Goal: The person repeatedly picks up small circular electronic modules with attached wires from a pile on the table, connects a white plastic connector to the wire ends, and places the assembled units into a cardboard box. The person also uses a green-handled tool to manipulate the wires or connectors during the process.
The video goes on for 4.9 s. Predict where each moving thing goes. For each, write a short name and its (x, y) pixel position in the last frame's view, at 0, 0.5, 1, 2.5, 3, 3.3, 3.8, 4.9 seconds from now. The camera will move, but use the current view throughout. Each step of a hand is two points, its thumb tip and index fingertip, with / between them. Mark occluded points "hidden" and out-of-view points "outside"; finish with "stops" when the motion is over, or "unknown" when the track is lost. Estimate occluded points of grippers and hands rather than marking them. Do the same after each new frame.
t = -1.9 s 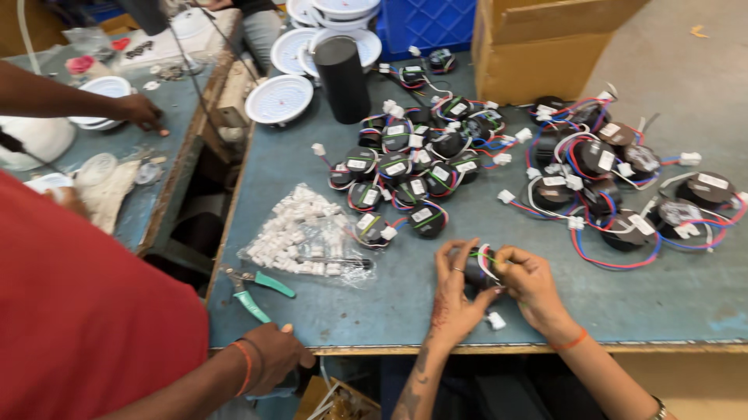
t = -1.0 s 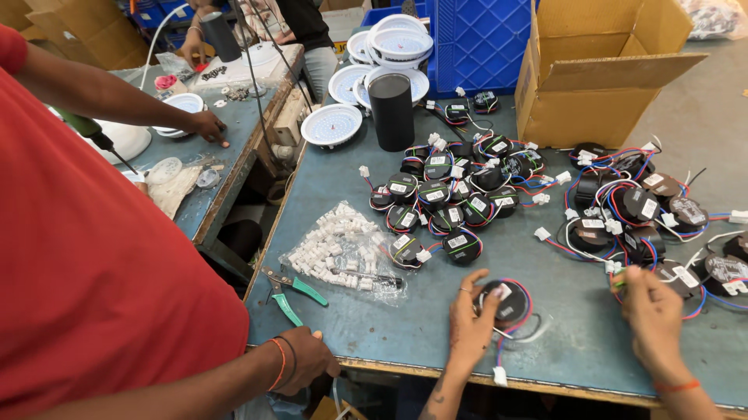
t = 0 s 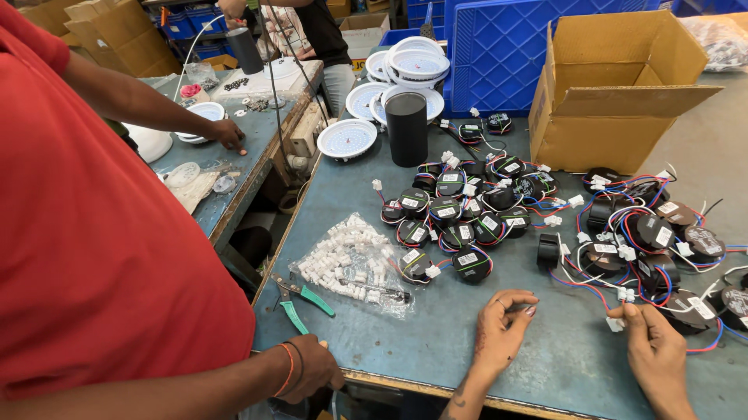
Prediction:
round black wired module: (471, 265) (471, 265) (497, 272) (547, 340) (517, 311) (533, 279) hidden hidden
round black wired module: (415, 266) (415, 266) (415, 266) (415, 266) (415, 266) (415, 266) hidden (524, 317)
bunch of green rubber bands: hidden hidden (603, 312) hidden (607, 333) (648, 336) hidden (554, 315)
left hand: (531, 309)/(534, 303) (504, 302)/(503, 287) (510, 289)/(493, 252) (573, 377)/(556, 317) (504, 304)/(502, 293) (518, 270)/(500, 253) (447, 264)/(420, 232) (538, 335)/(529, 296)
right hand: (631, 308)/(615, 313) (607, 310)/(599, 319) (589, 311)/(584, 301) (572, 315)/(557, 327) (616, 312)/(620, 339) (632, 314)/(641, 344) (622, 319)/(618, 340) (545, 323)/(540, 323)

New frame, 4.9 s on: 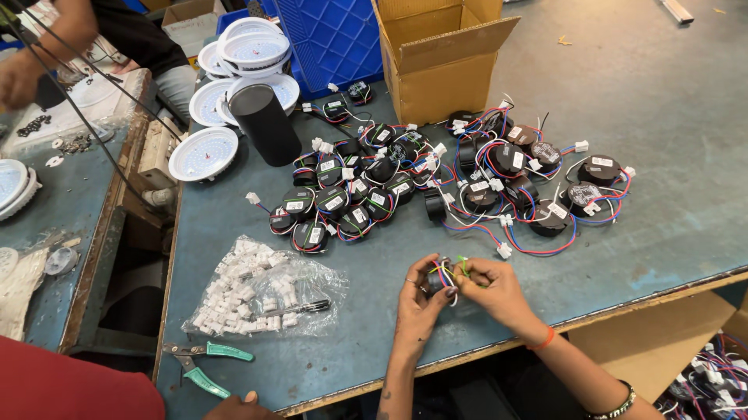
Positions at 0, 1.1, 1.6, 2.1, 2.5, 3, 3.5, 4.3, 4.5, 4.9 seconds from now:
round black wired module: (439, 280) (432, 269) (484, 171) hidden hidden hidden hidden hidden hidden hidden
round black wired module: (379, 203) (379, 203) (395, 217) (414, 233) (430, 273) (434, 274) (458, 285) (467, 279) (445, 260) (453, 172)
bunch of green rubber bands: (464, 267) (548, 255) (561, 257) (539, 271) (456, 262) (455, 276) (466, 266) (493, 273) (510, 273) (488, 287)
left hand: (455, 293)/(438, 258) (425, 257)/(428, 265) (418, 213)/(390, 182) (434, 243)/(409, 219) (420, 275)/(426, 257) (445, 281)/(427, 251) (466, 306)/(447, 269) (453, 272)/(448, 276) (421, 254)/(424, 259) (431, 194)/(423, 183)
right hand: (458, 278)/(455, 279) (531, 241)/(547, 267) (546, 245)/(558, 267) (543, 247)/(536, 260) (449, 273)/(445, 266) (452, 286)/(450, 274) (456, 270)/(445, 278) (486, 267)/(490, 287) (500, 265)/(506, 285) (483, 267)/(495, 285)

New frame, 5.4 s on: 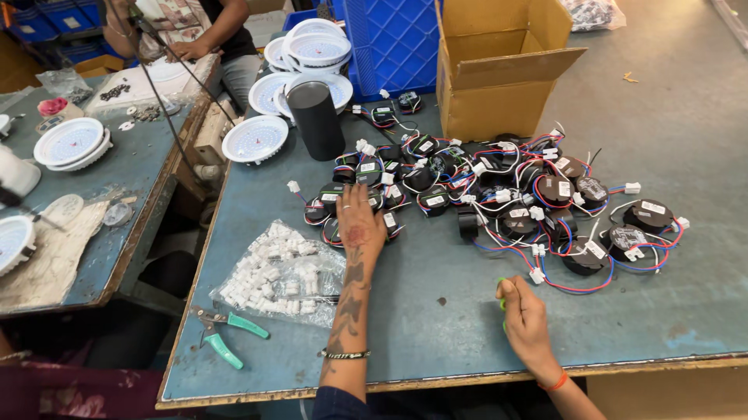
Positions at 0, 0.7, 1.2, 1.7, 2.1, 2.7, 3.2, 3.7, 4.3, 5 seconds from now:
round black wired module: (367, 201) (459, 289) (470, 297) (471, 312) (442, 258) (534, 196) (534, 196) (534, 196) (534, 196) hidden
round black wired module: (386, 224) (386, 224) (386, 224) (386, 224) (386, 224) (382, 224) (442, 274) (460, 290) (441, 286) (524, 199)
bunch of green rubber bands: (503, 296) (502, 304) (502, 308) (522, 292) (521, 293) (517, 304) (502, 300) (488, 324) (458, 326) (526, 327)
left hand: (382, 210)/(363, 182) (474, 302)/(457, 264) (487, 307)/(469, 269) (461, 300)/(466, 285) (432, 260)/(436, 245) (407, 231)/(385, 200) (434, 275)/(437, 257) (462, 299)/(461, 278) (420, 271)/(447, 277) (511, 201)/(476, 153)
right hand: (508, 284)/(501, 299) (489, 300)/(484, 283) (494, 302)/(494, 306) (512, 279)/(512, 295) (523, 276)/(520, 286) (521, 284)/(512, 297) (490, 295)/(489, 285) (473, 314)/(473, 300) (453, 335)/(478, 334) (519, 295)/(522, 311)

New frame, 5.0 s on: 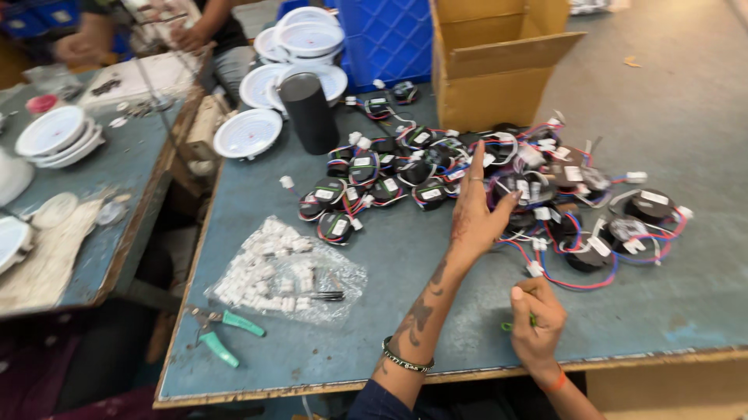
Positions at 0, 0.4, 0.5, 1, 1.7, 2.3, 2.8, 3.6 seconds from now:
round black wired module: (335, 226) (338, 225) (337, 224) (437, 234) (445, 273) (433, 284) (438, 288) (440, 295)
bunch of green rubber bands: (521, 322) (521, 308) (522, 307) (511, 302) (501, 302) (469, 300) (472, 315) (479, 329)
left hand: (505, 193)/(468, 144) (357, 222)/(316, 202) (355, 222)/(319, 206) (401, 256)/(384, 237) (438, 274)/(440, 249) (439, 291)/(425, 259) (423, 294)/(426, 269) (440, 292)/(425, 272)
right hand: (515, 289)/(518, 305) (504, 293)/(519, 309) (504, 292)/(520, 311) (502, 294)/(504, 304) (482, 284)/(474, 268) (448, 293)/(450, 290) (440, 311)/(466, 319) (448, 323)/(472, 332)

